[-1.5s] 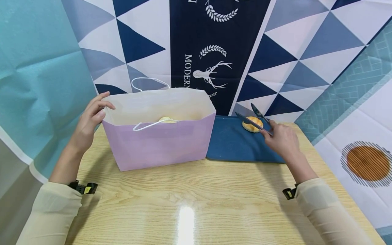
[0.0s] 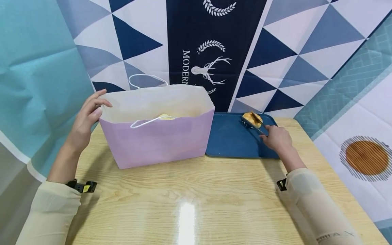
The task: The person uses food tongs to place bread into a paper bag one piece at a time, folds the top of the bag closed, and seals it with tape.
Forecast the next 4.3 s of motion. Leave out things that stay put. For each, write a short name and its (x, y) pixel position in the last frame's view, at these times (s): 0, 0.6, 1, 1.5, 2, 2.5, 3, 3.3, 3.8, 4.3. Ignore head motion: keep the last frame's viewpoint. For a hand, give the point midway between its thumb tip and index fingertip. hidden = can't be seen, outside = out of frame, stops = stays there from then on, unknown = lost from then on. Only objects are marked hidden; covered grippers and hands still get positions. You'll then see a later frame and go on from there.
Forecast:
metal food tongs: (257, 126) (257, 125) (257, 125) (258, 126) (259, 123) (259, 116) (250, 103) (245, 95) (223, 86) (189, 90)
golden bread bun: (252, 120) (252, 120) (252, 120) (252, 120) (252, 118) (250, 110) (239, 93) (231, 83) (203, 73) (167, 81)
right hand: (270, 130) (269, 134) (268, 133) (269, 130) (271, 127) (270, 124) (264, 110) (259, 103) (239, 95) (208, 97)

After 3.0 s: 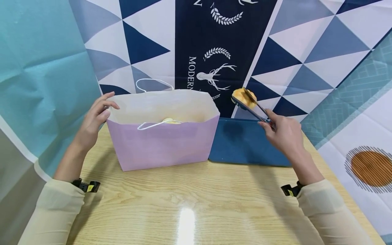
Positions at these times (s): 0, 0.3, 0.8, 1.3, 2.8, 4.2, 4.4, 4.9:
metal food tongs: (255, 109) (250, 102) (228, 93) (196, 96) (188, 94) (285, 98) (290, 106) (303, 123)
golden bread bun: (244, 99) (236, 89) (211, 78) (175, 85) hidden hidden hidden hidden
right hand: (268, 116) (264, 109) (244, 101) (214, 102) (202, 98) (295, 107) (301, 111) (316, 125)

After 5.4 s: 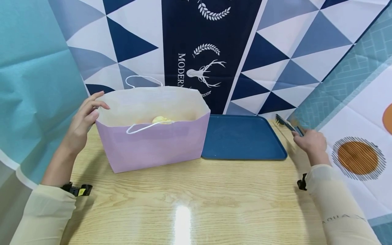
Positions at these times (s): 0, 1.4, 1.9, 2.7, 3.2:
metal food tongs: (292, 127) (290, 135) (293, 139) stops
left hand: (109, 111) (109, 111) (110, 106) (109, 129) (112, 129)
right hand: (305, 132) (302, 146) (305, 121) (218, 129) (209, 130)

